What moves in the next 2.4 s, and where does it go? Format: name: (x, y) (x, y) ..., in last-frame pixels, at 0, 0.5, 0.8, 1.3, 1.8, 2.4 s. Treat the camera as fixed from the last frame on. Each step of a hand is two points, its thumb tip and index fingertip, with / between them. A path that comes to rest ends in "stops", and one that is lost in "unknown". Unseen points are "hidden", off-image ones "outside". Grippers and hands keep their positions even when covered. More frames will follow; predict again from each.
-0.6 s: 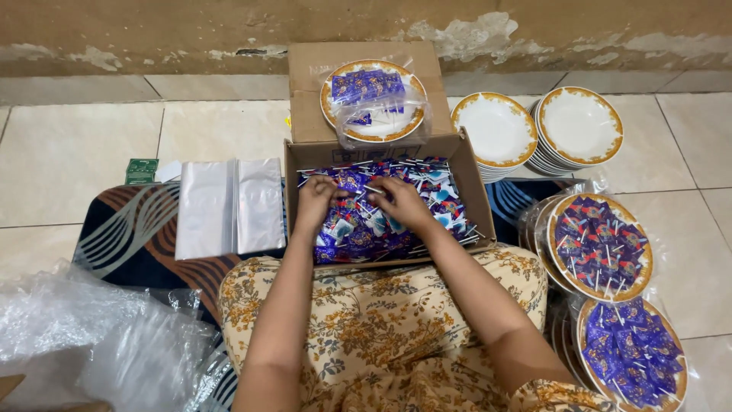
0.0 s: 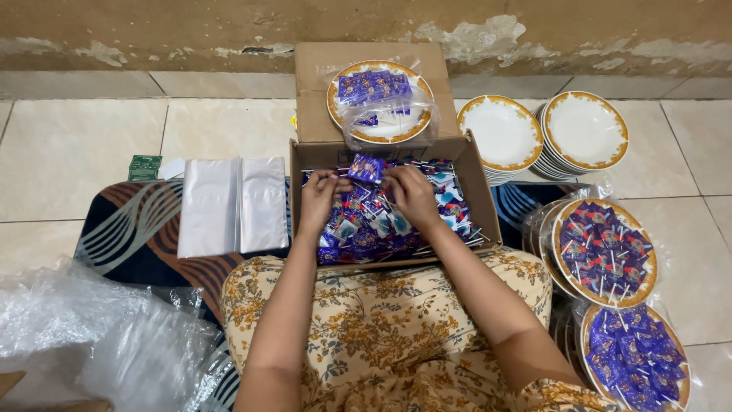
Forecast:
purple-wrapped lollipop: (366, 169) (389, 111) (389, 109) stops
left hand: (336, 175)/(336, 172) (332, 202)/(331, 192) (333, 210)/(329, 193) (340, 220)/(338, 197) (328, 220)/(326, 206) (326, 207)/(331, 189)
right hand: (386, 177)/(382, 176) (392, 130)/(387, 131) (387, 139)/(384, 127) (402, 191)/(401, 186) (397, 202)/(394, 198) (399, 207)/(395, 203)

